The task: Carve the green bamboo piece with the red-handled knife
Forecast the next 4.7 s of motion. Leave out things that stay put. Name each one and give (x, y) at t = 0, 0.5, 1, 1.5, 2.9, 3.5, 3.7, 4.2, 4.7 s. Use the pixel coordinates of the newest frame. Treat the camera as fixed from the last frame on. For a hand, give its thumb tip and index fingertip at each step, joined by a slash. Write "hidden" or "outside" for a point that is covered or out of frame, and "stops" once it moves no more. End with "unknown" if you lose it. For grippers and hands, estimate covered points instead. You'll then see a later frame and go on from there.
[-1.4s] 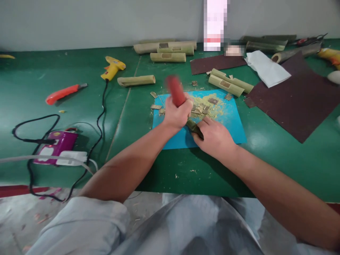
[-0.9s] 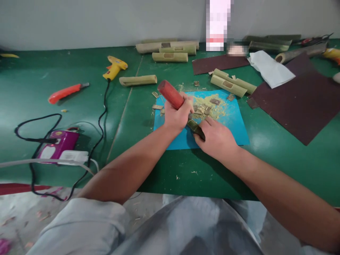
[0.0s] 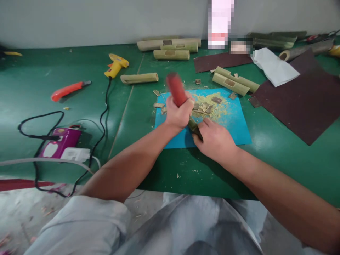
red-handled knife: (179, 95) (176, 97) (177, 98) (171, 97) (173, 100) (174, 101) (175, 103) (174, 105) (177, 108)
dark green bamboo piece: (194, 127) (195, 127) (196, 128) (196, 127) (197, 126) (197, 126) (198, 127) (204, 120) (210, 112)
left hand: (193, 100)/(188, 111) (196, 95)/(191, 110) (195, 98)/(189, 111) (190, 91)/(187, 107) (193, 94)/(191, 110) (196, 96)/(192, 112) (198, 98)/(193, 112) (197, 97)/(194, 106) (200, 104)/(199, 102)
right hand: (197, 133)/(199, 132) (197, 133)/(199, 132) (198, 132)/(201, 132) (197, 132)/(202, 132) (200, 132)/(201, 130) (200, 131)/(202, 131) (200, 131)/(202, 130) (207, 124)/(208, 125) (212, 117)/(213, 113)

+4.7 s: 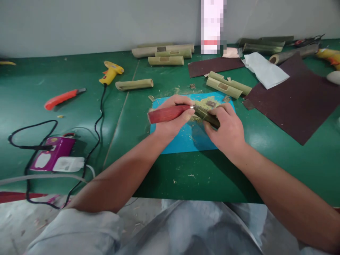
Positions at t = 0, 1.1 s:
left hand: (193, 109)/(193, 107) (183, 100)/(188, 105)

